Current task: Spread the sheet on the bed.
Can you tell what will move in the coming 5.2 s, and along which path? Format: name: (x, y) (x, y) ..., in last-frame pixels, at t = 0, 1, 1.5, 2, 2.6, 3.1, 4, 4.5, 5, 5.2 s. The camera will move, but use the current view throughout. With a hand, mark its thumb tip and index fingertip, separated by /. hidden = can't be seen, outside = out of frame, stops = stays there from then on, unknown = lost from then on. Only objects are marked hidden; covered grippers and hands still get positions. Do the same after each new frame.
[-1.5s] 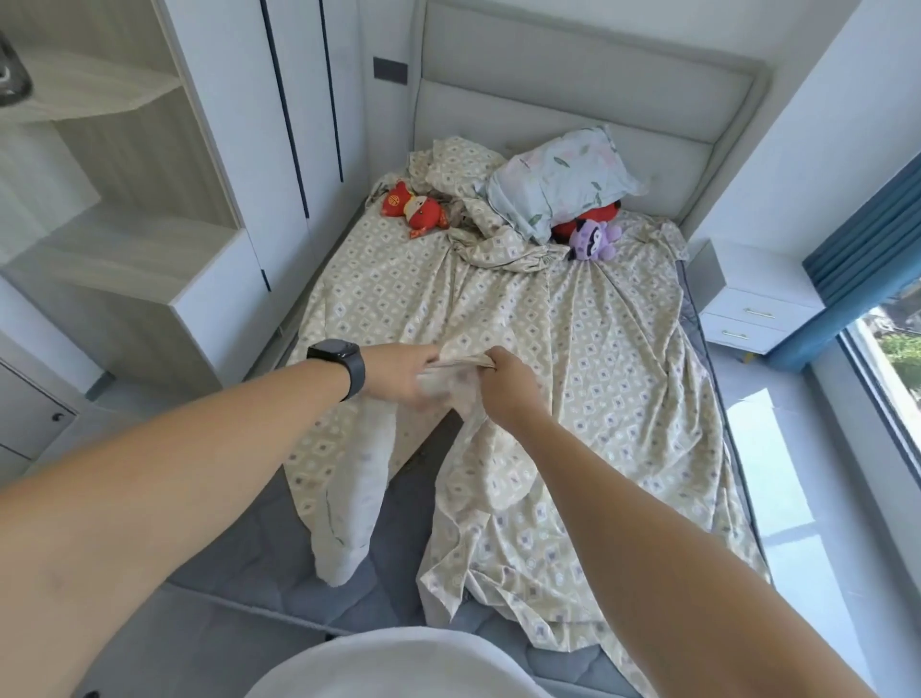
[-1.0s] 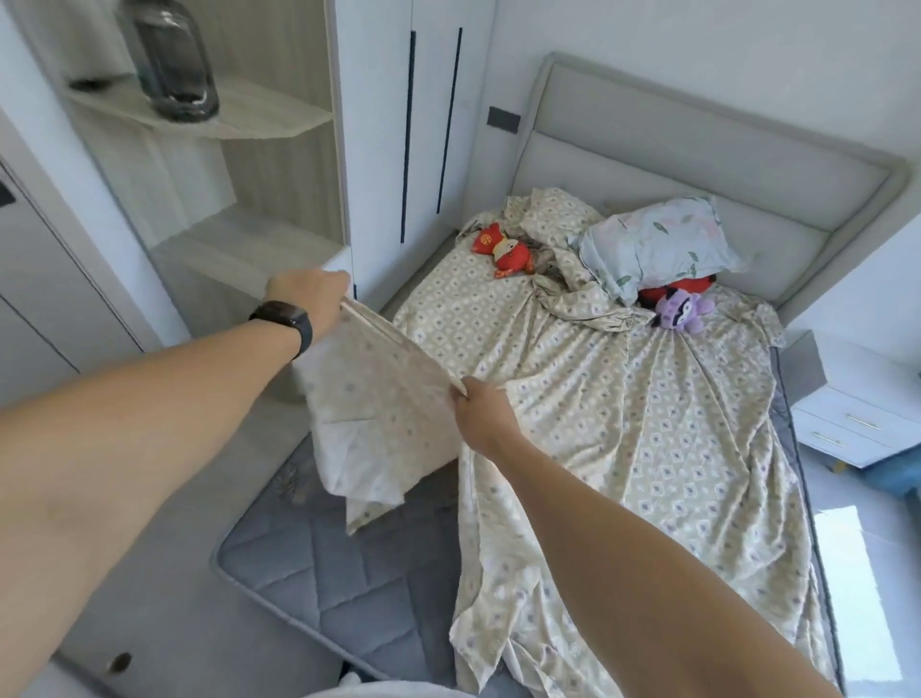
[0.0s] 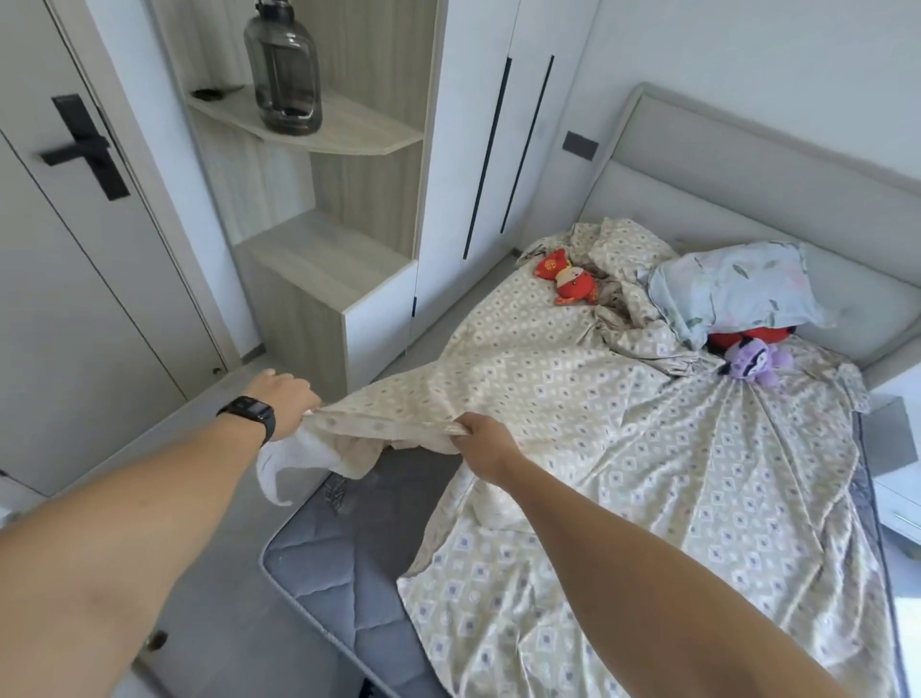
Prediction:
beige diamond-patterned bed sheet: (633, 453) (578, 477) (578, 477) (578, 477) (578, 477) (578, 477) outside outside outside outside
left hand: (294, 405)/(313, 408) (652, 638)/(649, 641) outside outside outside outside outside outside outside outside
right hand: (464, 438)/(452, 440) outside outside outside outside outside outside outside outside outside

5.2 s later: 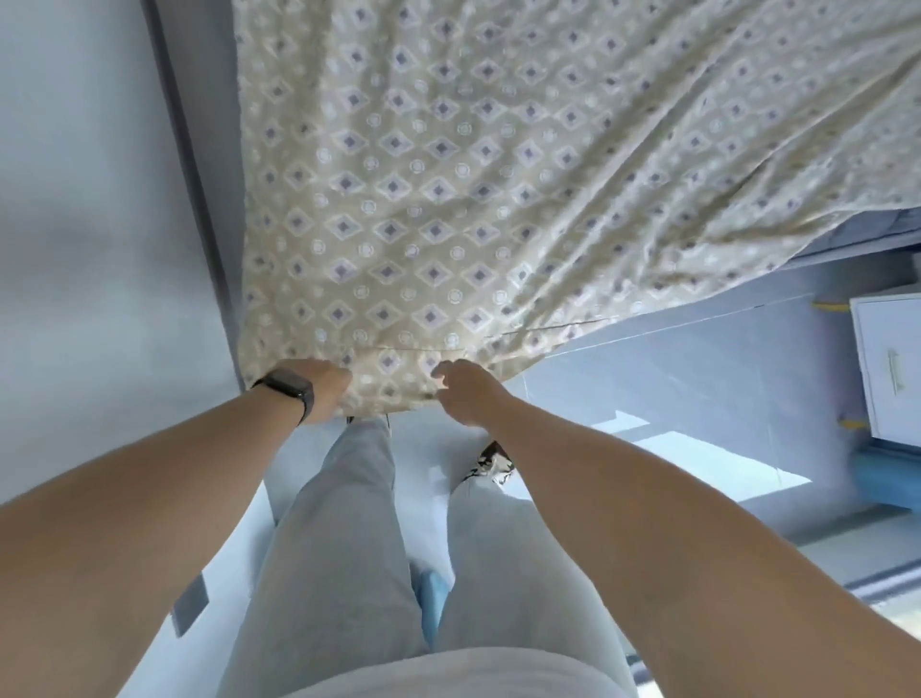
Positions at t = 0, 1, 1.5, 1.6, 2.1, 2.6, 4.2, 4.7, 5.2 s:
beige diamond-patterned bed sheet: (518, 158) outside outside outside outside outside (769, 119) (828, 132) (849, 117)
left hand: (327, 395)/(332, 393) (840, 295)/(822, 304) outside outside outside outside (896, 217)/(902, 216) outside outside
right hand: (445, 391)/(436, 378) outside outside outside outside outside outside outside outside

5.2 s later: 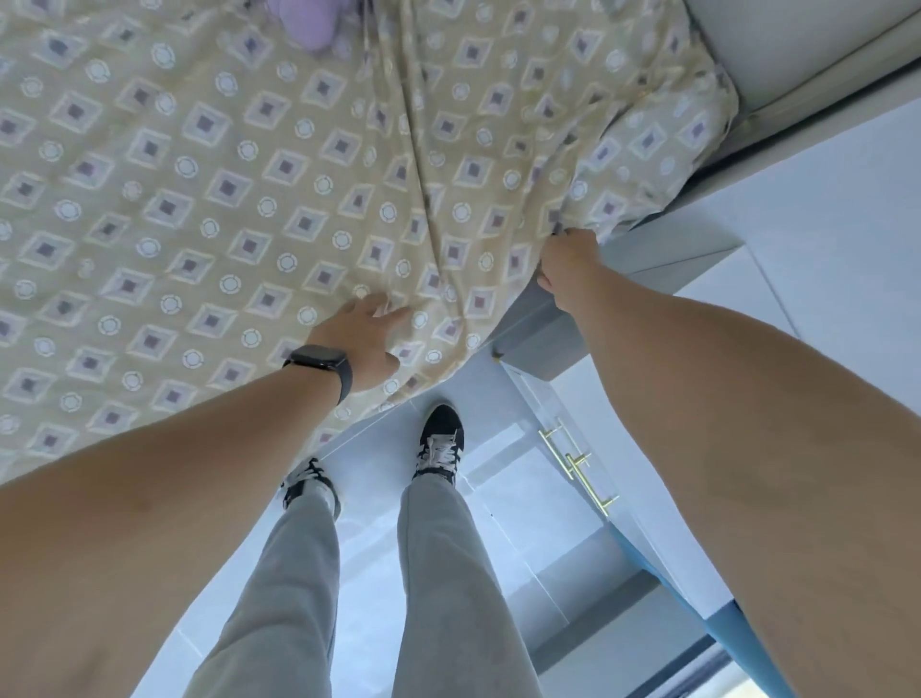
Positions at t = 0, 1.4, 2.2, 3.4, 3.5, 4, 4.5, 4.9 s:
beige diamond-patterned bed sheet: (288, 187) outside outside outside outside (120, 413) (136, 393) (162, 406)
left hand: (389, 355)/(411, 305) (76, 324)/(149, 310) outside (292, 644)/(288, 607) (313, 587)/(303, 554) (320, 434)/(317, 424) (310, 429)/(297, 416) (318, 444)/(303, 421)
right hand: (543, 238)/(546, 224) (530, 272)/(528, 322) outside (382, 561)/(363, 546) (378, 513)/(358, 494) (344, 413)/(331, 403) (369, 413)/(354, 402) (358, 415)/(346, 409)

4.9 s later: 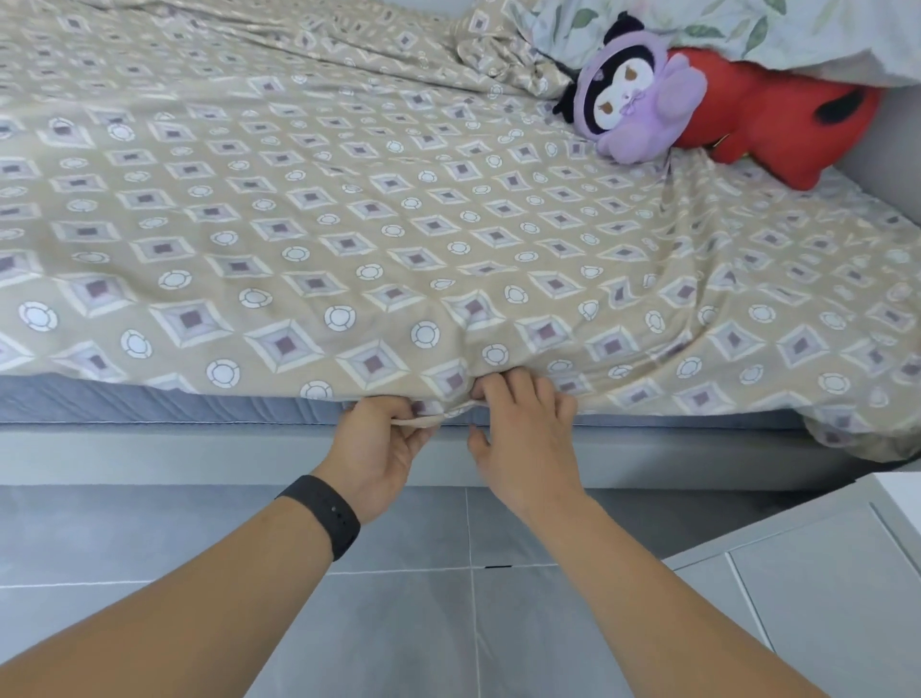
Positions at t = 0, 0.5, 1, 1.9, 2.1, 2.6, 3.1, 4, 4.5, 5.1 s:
beige diamond-patterned bed sheet: (360, 202) (386, 193) (370, 187) (370, 197) (369, 199) (361, 211) (356, 216) (432, 240) (447, 249) (429, 237)
left hand: (414, 418)/(425, 372) (408, 363)/(415, 359) (381, 363)/(392, 344) (404, 368)/(416, 380) (388, 354)/(400, 344) (445, 386)/(472, 380) (459, 499)/(454, 494) (427, 451)/(420, 481) (458, 353)/(470, 376) (424, 367)/(427, 391)
right hand: (478, 432)/(480, 399) (524, 397)/(522, 412) (487, 413)/(489, 387) (528, 423)/(510, 392) (549, 404)/(565, 403) (514, 346)/(475, 344) (486, 404)/(481, 415) (592, 466)/(590, 471) (604, 359)/(595, 371) (599, 389)/(611, 410)

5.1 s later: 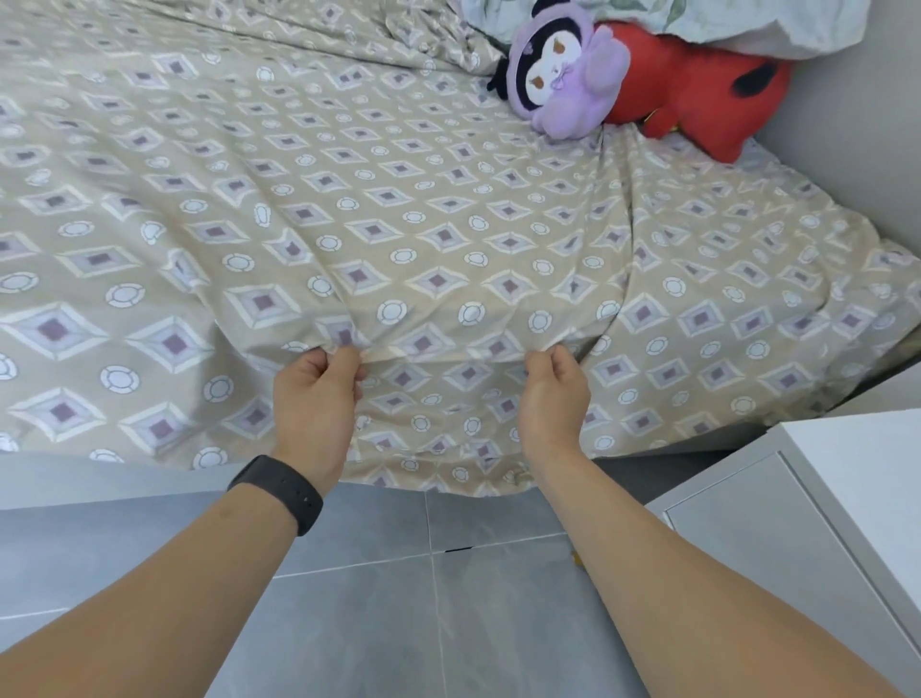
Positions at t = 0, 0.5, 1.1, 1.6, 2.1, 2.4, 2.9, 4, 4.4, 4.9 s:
beige diamond-patterned bed sheet: (345, 216) (375, 155) (473, 168) (491, 152) (497, 159) (494, 157) (415, 144) (360, 126) (291, 120) outside
left hand: (353, 353)/(356, 377) (547, 339)/(533, 354) (659, 323)/(633, 228) (656, 279)/(633, 234) (641, 283)/(626, 232) (641, 281)/(623, 235) (528, 239)/(497, 222) (261, 256)/(258, 251) (273, 235)/(251, 242) outside
right hand: (534, 364)/(545, 383) (611, 288)/(617, 323) (721, 301)/(724, 303) (808, 325)/(794, 335) (832, 289)/(827, 318) (875, 328)/(870, 333) (654, 274)/(672, 285) (505, 295)/(513, 294) (492, 260)/(505, 259) (53, 239)/(119, 185)

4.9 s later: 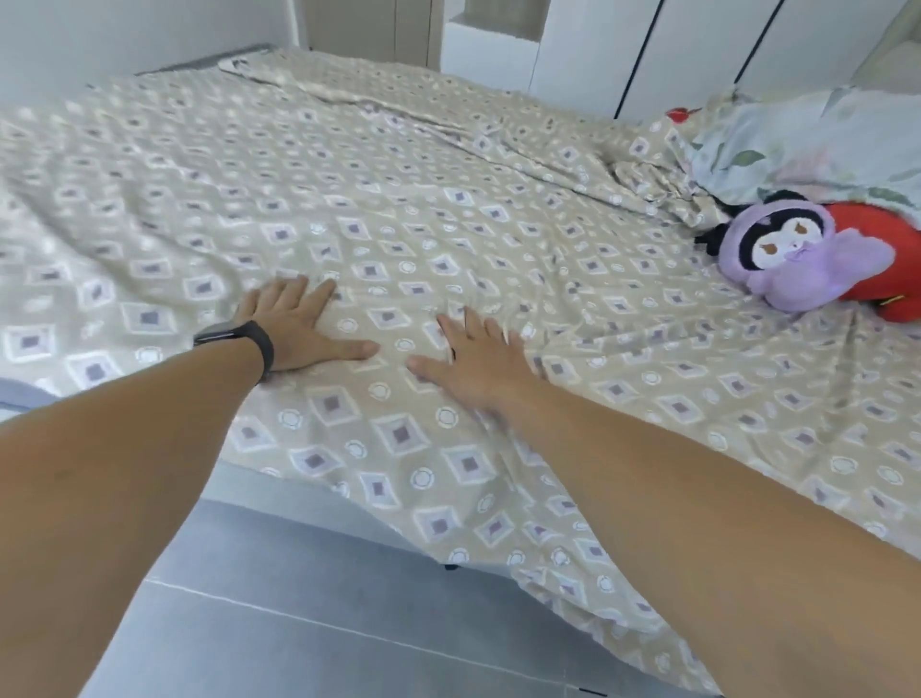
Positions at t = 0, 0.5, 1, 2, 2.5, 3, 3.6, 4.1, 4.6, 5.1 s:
beige diamond-patterned bed sheet: (389, 237) (368, 180) (392, 196) (380, 204) (394, 184) (371, 173) (180, 135) (161, 140) (174, 152) (187, 156)
left hand: (379, 344)/(332, 279) (328, 314)/(293, 247) (316, 316)/(293, 244) (30, 444)/(17, 455) (204, 345)/(203, 346) (132, 335)/(142, 342) outside outside outside outside
right hand: (410, 359)/(442, 313) (347, 333)/(399, 280) (359, 338)/(397, 290) (179, 513)/(180, 511) (408, 395)/(405, 376) (356, 412)/(353, 407) outside/(26, 269) outside (23, 331)/(84, 305) (48, 334)/(47, 335)

